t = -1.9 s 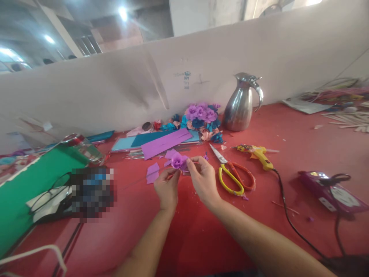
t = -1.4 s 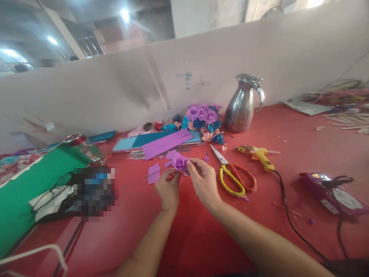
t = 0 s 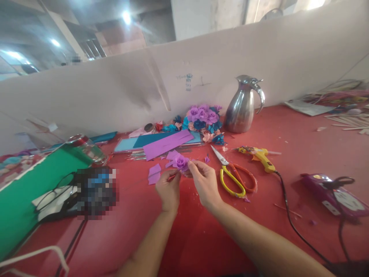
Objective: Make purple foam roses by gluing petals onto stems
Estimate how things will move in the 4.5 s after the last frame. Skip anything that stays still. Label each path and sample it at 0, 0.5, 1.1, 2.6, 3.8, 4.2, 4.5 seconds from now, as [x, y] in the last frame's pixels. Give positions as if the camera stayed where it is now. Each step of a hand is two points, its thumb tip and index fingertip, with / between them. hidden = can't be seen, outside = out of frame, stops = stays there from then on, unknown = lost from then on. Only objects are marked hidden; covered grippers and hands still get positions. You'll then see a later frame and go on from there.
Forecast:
purple foam rose on a stem: [182, 162] [180, 162] [180, 163] [173, 163] [180, 160] [178, 160] [176, 163]
right hand: [189, 162]/[186, 170] [192, 167]/[189, 168] [183, 173]/[183, 170] [181, 174]/[183, 167] [182, 172]/[183, 175] [185, 170]/[184, 171] [186, 172]/[183, 174]

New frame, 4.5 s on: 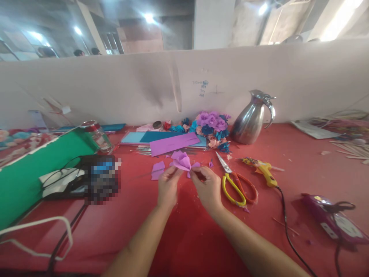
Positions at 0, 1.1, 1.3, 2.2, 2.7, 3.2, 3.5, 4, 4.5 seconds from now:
left hand: [184, 168]/[184, 165] [185, 171]/[186, 166] [187, 170]/[188, 166] [188, 172]/[190, 167] [189, 175]/[190, 169] [188, 173]/[187, 166] [183, 170]/[182, 169] [186, 173]/[180, 164] [184, 173]/[186, 173]

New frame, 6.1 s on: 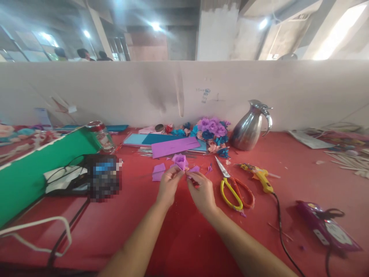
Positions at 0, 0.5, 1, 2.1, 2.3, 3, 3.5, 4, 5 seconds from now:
purple foam rose on a stem: [180, 162] [178, 161] [179, 159] [185, 161] [185, 161] [183, 157] [183, 156] [191, 161] [188, 163]
yellow hot glue gun: [261, 175] [260, 176] [255, 170] [210, 172] [208, 175] [250, 165] [267, 176] stops
left hand: [185, 171]/[186, 169] [182, 169]/[181, 168] [180, 168]/[181, 170] [184, 170]/[185, 176] [183, 171]/[185, 177] [182, 167]/[183, 170] [183, 169]/[184, 170] [194, 175]/[196, 174] [185, 173]/[185, 170]
right hand: [190, 180]/[183, 174] [256, 174]/[262, 173] [256, 177]/[256, 181] [205, 180]/[208, 186] [204, 182]/[204, 184] [240, 167]/[242, 174] [221, 169]/[217, 169] [192, 172]/[190, 172] [191, 174]/[188, 174]

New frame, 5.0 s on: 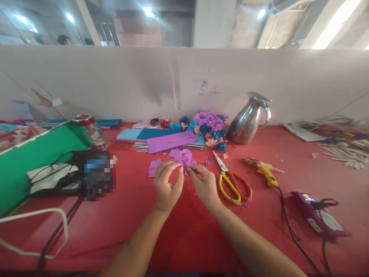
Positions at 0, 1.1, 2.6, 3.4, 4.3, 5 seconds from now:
purple foam rose on a stem: [186, 158] [184, 168] [184, 167] [188, 167] [185, 165] [184, 167]
left hand: [182, 169]/[183, 165] [188, 174]/[187, 171] [181, 167]/[182, 161] [184, 169]/[186, 164] [186, 167]/[185, 164] [181, 168]/[179, 163]
right hand: [188, 169]/[185, 169] [188, 173]/[184, 174] [192, 168]/[189, 175] [195, 170]/[193, 171] [195, 167]/[194, 176] [190, 172]/[189, 178]

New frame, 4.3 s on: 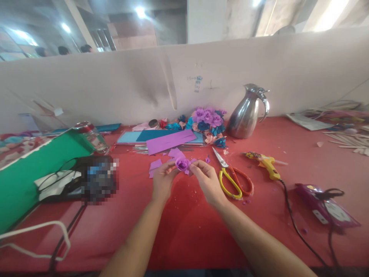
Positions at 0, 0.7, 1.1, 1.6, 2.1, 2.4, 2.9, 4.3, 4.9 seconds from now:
left hand: [183, 166]/[182, 163] [179, 167]/[177, 163] [175, 167]/[175, 165] [176, 166]/[173, 165] [178, 167]/[175, 165] [181, 167]/[176, 165] [185, 169]/[184, 165] stops
right hand: [191, 166]/[191, 174] [188, 171]/[187, 177] [187, 172]/[186, 179] [184, 176]/[185, 177] [189, 169]/[188, 176] [186, 175]/[185, 176] [193, 171]/[194, 166] [193, 165]/[192, 171] [195, 164]/[195, 171]

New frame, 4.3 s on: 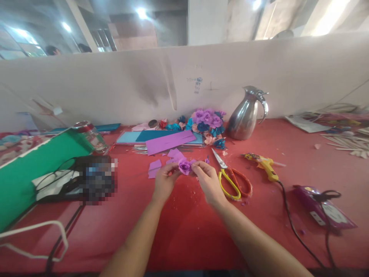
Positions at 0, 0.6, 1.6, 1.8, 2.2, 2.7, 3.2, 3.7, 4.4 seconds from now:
purple foam rose on a stem: [184, 165] [183, 163] [162, 154] [164, 155] [177, 162] [177, 170] [177, 167] stops
left hand: [184, 170]/[185, 166] [185, 170]/[186, 166] [171, 162]/[169, 163] [171, 162]/[168, 162] [184, 173]/[181, 170] [184, 174]/[185, 171] [180, 168]/[182, 166] [181, 168]/[183, 164] [183, 169]/[184, 167]
right hand: [193, 166]/[191, 172] [194, 165]/[194, 172] [196, 165]/[196, 168] [196, 165]/[195, 165] [185, 173]/[181, 171] [184, 174]/[182, 175] [189, 168]/[186, 168] [188, 170]/[189, 176] [187, 172]/[187, 176]

